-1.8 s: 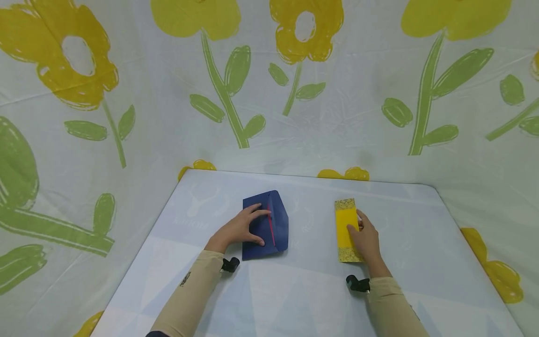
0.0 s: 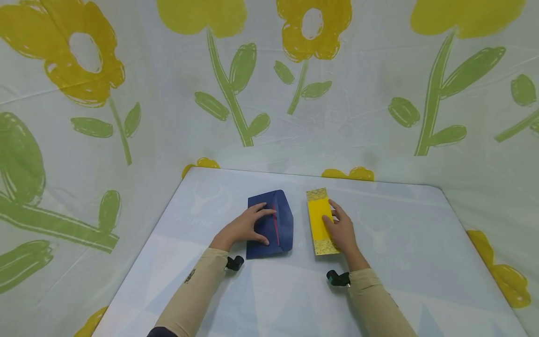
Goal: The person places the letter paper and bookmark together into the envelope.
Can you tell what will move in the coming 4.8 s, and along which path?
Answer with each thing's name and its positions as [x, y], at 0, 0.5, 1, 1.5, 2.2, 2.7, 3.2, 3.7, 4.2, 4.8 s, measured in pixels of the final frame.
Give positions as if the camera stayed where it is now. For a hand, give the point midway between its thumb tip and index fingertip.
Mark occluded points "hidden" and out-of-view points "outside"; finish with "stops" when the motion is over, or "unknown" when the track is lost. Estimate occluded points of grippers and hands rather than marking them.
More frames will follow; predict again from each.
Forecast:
yellow bookmark with gold ends: [323, 222] [313, 221] [300, 221] [294, 220] [292, 219] stops
right hand: [326, 208] [315, 206] [302, 207] [296, 207] [294, 206] stops

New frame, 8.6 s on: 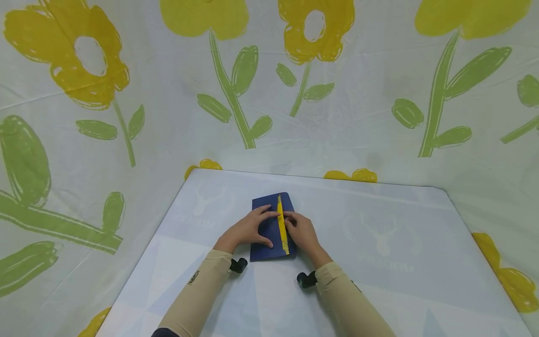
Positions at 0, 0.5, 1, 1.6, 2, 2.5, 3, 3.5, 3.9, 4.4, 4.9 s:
right hand: [282, 218] [281, 218] [280, 219] [279, 219] [278, 220] [278, 222] [278, 222] [283, 220] [292, 213] [297, 212] [302, 213]

